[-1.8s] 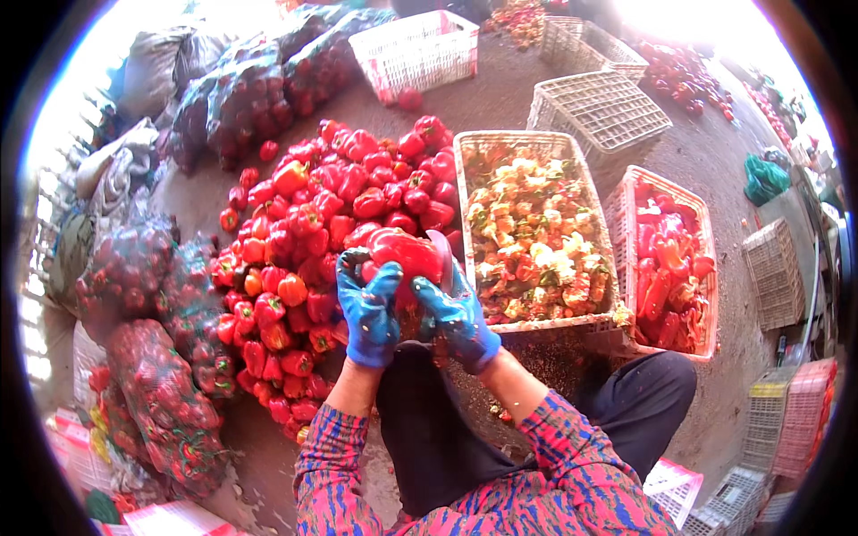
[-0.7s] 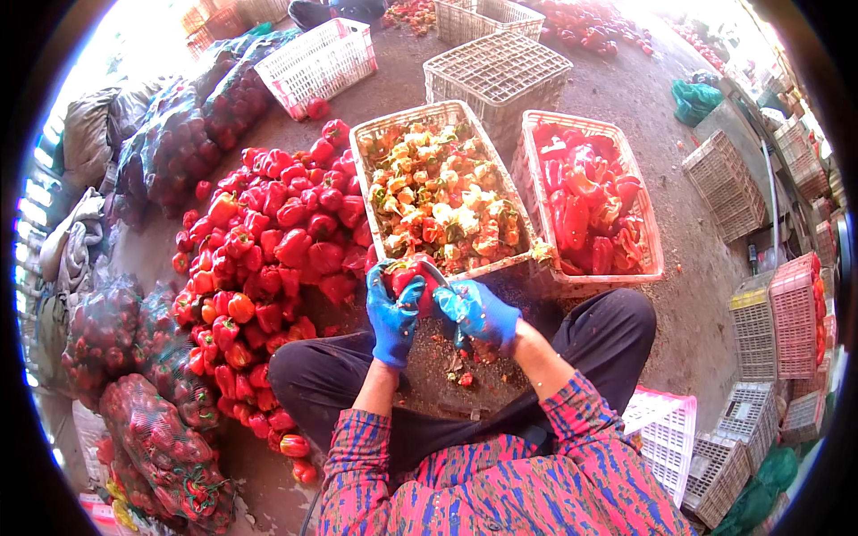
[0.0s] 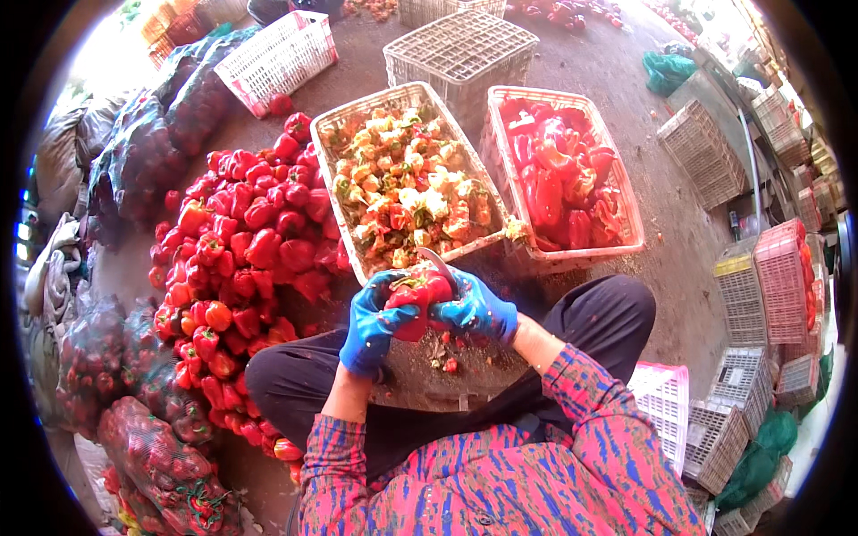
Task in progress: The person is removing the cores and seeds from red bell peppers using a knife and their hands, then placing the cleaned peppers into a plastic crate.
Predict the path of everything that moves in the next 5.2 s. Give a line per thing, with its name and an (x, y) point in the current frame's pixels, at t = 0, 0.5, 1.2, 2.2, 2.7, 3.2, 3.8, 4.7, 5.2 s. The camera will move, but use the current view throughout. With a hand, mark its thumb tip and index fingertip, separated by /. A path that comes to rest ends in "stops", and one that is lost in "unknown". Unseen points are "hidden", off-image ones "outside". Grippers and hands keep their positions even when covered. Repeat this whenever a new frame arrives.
curved knife with wooden handle: (442, 271) (481, 258) (538, 210) hidden hidden hidden hidden (464, 339) (390, 257)
red bell pepper: (418, 297) (441, 297) (464, 252) (451, 303) (427, 302) (420, 288) (599, 117) hidden hidden
left hand: (413, 312)/(403, 273) (404, 292)/(415, 277) (447, 251)/(457, 233) (451, 308)/(459, 288) (425, 301)/(435, 284) (411, 281)/(416, 269) (394, 232)/(397, 208) (278, 260)/(262, 243) (245, 254)/(259, 241)
right hand: (433, 312)/(420, 251) (467, 291)/(457, 280) (520, 237)/(532, 191) (470, 296)/(451, 261) (442, 293)/(429, 255) (424, 268)/(419, 251) (597, 125)/(598, 122) (449, 342)/(447, 339) (370, 273)/(364, 266)

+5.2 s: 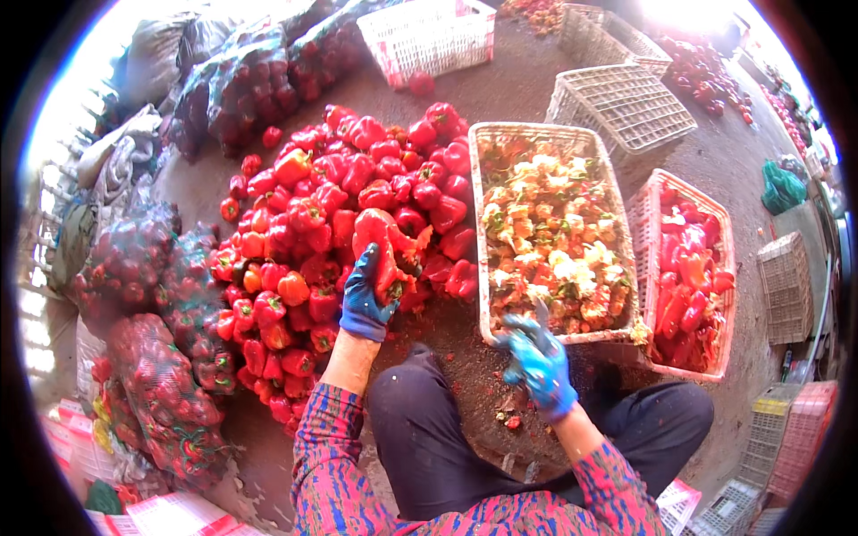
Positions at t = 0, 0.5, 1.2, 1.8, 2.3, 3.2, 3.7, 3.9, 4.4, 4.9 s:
curved knife with wooden handle: (540, 328) (560, 397) (678, 409) (733, 408) (712, 400) (662, 381) (644, 381) (645, 375) (622, 355) (722, 337)
split red bell pepper: (385, 252) (561, 318) (605, 333) (712, 339) stops
pepper core with stem: hidden hidden hidden (743, 382) (693, 370) (631, 373) (620, 380) (616, 377) (612, 369) (639, 352)
left hand: (368, 248)/(388, 239) (543, 326)/(539, 272) (587, 342)/(594, 311) (710, 342)/(703, 313) (704, 376)/(701, 353) (628, 369)/(635, 334) (615, 366)/(623, 369) (611, 360)/(620, 363) (627, 375)/(625, 370) (635, 326)/(643, 332)
right hand: (516, 338)/(507, 323) (563, 351)/(557, 315) (623, 316)/(619, 303) (744, 392)/(740, 383) (682, 385)/(704, 358) (649, 385)/(651, 369) (628, 385)/(628, 372) (630, 378)/(627, 368) (608, 369)/(600, 346) (719, 326)/(719, 300)

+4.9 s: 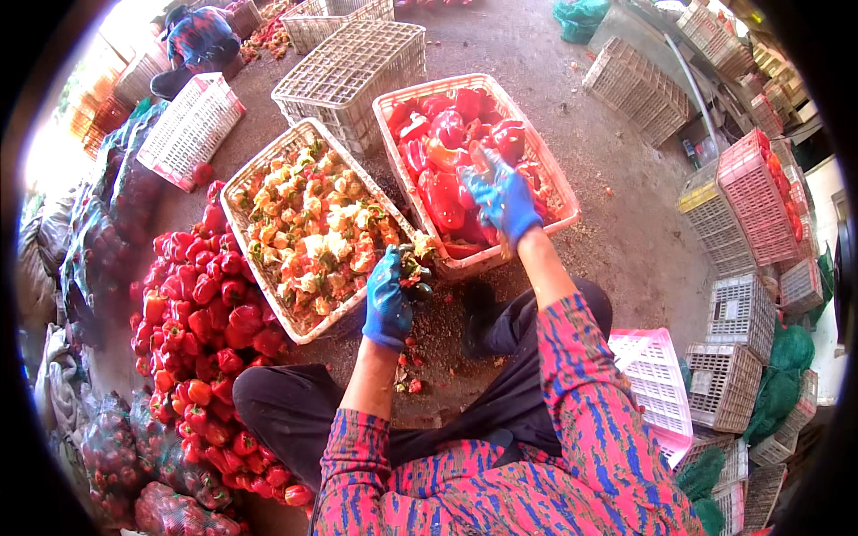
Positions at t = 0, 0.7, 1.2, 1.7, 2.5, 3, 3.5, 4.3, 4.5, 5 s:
curved knife with wooden handle: (491, 188) (458, 181) (431, 176) (413, 396) (415, 375) (424, 380) (376, 371) (274, 325) (321, 309) hidden
pepper core with stem: (412, 268) (424, 280) (442, 279) hidden hidden hidden hidden hidden hidden hidden
red bell pepper: (244, 322) (244, 322) (244, 322) (244, 322) (244, 322) (255, 318) (256, 345) (227, 333) (242, 318) (328, 331)
left hand: (382, 253)/(403, 250) (415, 274)/(425, 262) (448, 278)/(445, 261) (224, 339)/(218, 336) (202, 287)/(205, 273) (259, 325)/(251, 306) (263, 344)/(249, 335) (241, 317)/(221, 301) (242, 314)/(222, 299) (328, 329)/(307, 301)
right hand: (466, 184)/(463, 160) (432, 268)/(430, 262) (405, 158)/(409, 133) (401, 398)/(396, 391) (401, 372)/(402, 366) (411, 379)/(412, 378) (369, 376)/(371, 382) (280, 339)/(285, 347) (307, 343)/(306, 329) (342, 328)/(333, 289)

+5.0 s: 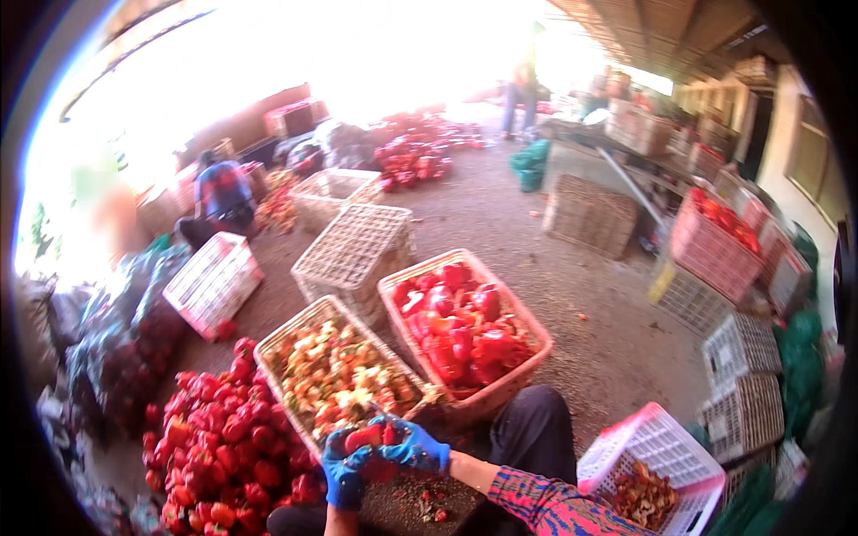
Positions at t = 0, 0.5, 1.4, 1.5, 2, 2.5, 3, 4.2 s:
red bell pepper: (371, 446) (394, 432) (403, 400) (407, 395) (424, 412) (441, 433) (450, 413) (405, 289)
pepper core with seeds: hidden hidden hidden hidden hidden (438, 409) (483, 349) (425, 398)
left hand: (369, 449)/(351, 429) (393, 428)/(374, 410) (384, 389)/(393, 380) (377, 384)/(385, 373) (423, 399)/(426, 379) (438, 426)/(434, 409) (439, 396)/(433, 388) (419, 400)/(404, 387)
right hand: (379, 450)/(370, 422) (395, 435)/(397, 413) (451, 397)/(456, 384) (463, 340)/(471, 329) (425, 413)/(413, 383) (431, 420)/(431, 404) (468, 361)/(471, 351) (431, 400)/(430, 393)

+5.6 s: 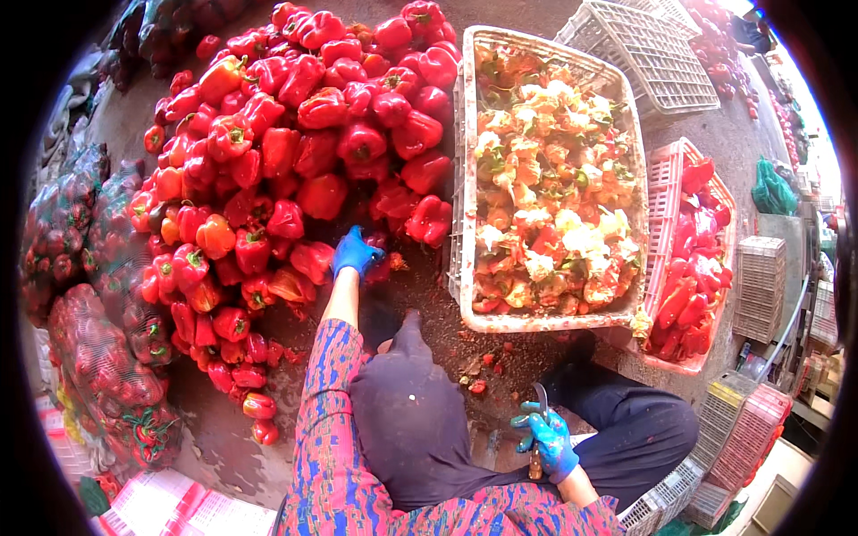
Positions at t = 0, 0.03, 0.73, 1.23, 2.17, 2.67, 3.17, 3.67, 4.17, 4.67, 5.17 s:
curved knife with wooden handle: (540, 418) (540, 419) (536, 393) (549, 384) hidden hidden hidden hidden (671, 372) (698, 419) (684, 424)
red bell pepper: (377, 261) (382, 265) (425, 287) (399, 291) (582, 363) (583, 348) (591, 368) (646, 371) (707, 411) (791, 292) hidden
pepper core with seeds: hidden hidden hidden hidden hidden hidden hidden (653, 289) (680, 349) (706, 393) (696, 393)
left hand: (377, 253)/(357, 229) (377, 252)/(356, 230) (411, 292)/(418, 261) (394, 292)/(391, 261) (525, 349)/(549, 300) (540, 343)/(564, 310) (546, 346)/(568, 303) (580, 334)/(604, 287) (639, 338)/(650, 306) (758, 232)/(778, 212) (570, 352)/(570, 344)
right hand: (533, 417)/(525, 407) (532, 416)/(525, 406) (524, 398)/(517, 382) (533, 390)/(526, 372) (531, 330)/(559, 287) (559, 301)/(570, 273) (589, 316)/(600, 292) (645, 290)/(655, 281) (689, 361)/(681, 327) (704, 410)/(706, 394) (691, 421)/(690, 406)

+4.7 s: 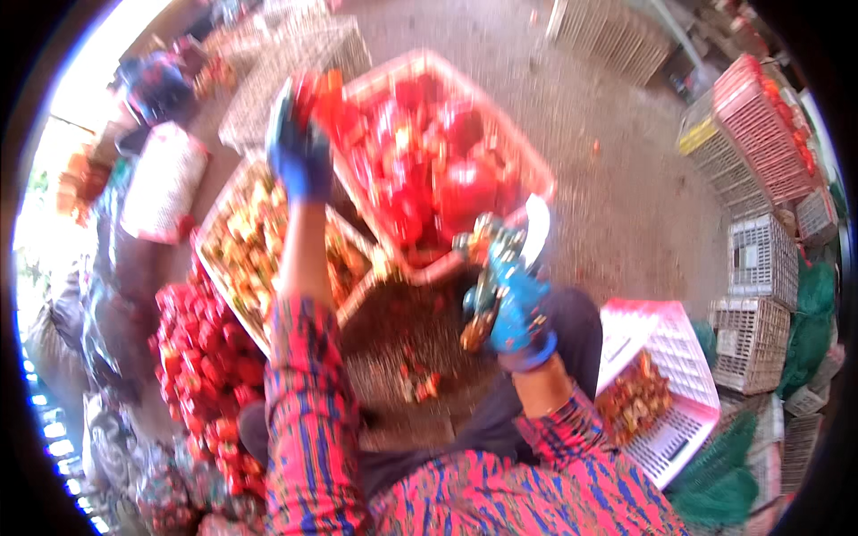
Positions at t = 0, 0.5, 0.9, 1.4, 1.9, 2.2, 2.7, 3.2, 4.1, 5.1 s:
curved knife with wooden handle: (515, 265) (511, 285) (470, 296) (418, 312) (377, 326) (333, 295) (421, 358) (435, 371) (416, 375) (494, 364)
pepper core with seeds: (475, 241) (486, 247) (449, 277) (416, 323) (370, 347) (320, 288) hidden hidden hidden hidden
small red pepper scrap: hidden hidden (429, 376) (407, 338) (369, 361) (341, 364) (297, 227) hidden hidden hidden
left hand: (317, 116)/(297, 87) (393, 329)/(390, 323) (444, 385)/(435, 380) (405, 348)/(403, 339) (359, 355)/(358, 341) (326, 364)/(327, 352) (265, 218)/(282, 192) (321, 480)/(325, 475) (369, 393)/(373, 395) (346, 210)/(327, 168)
right hand: (501, 253)/(488, 237) (512, 275)/(501, 262) (462, 287)/(455, 279) (405, 330)/(408, 304) (365, 338)/(364, 342) (318, 308)/(324, 295) (404, 363)/(397, 331) (420, 366)/(412, 361) (404, 375)/(408, 373) (484, 343)/(481, 298)

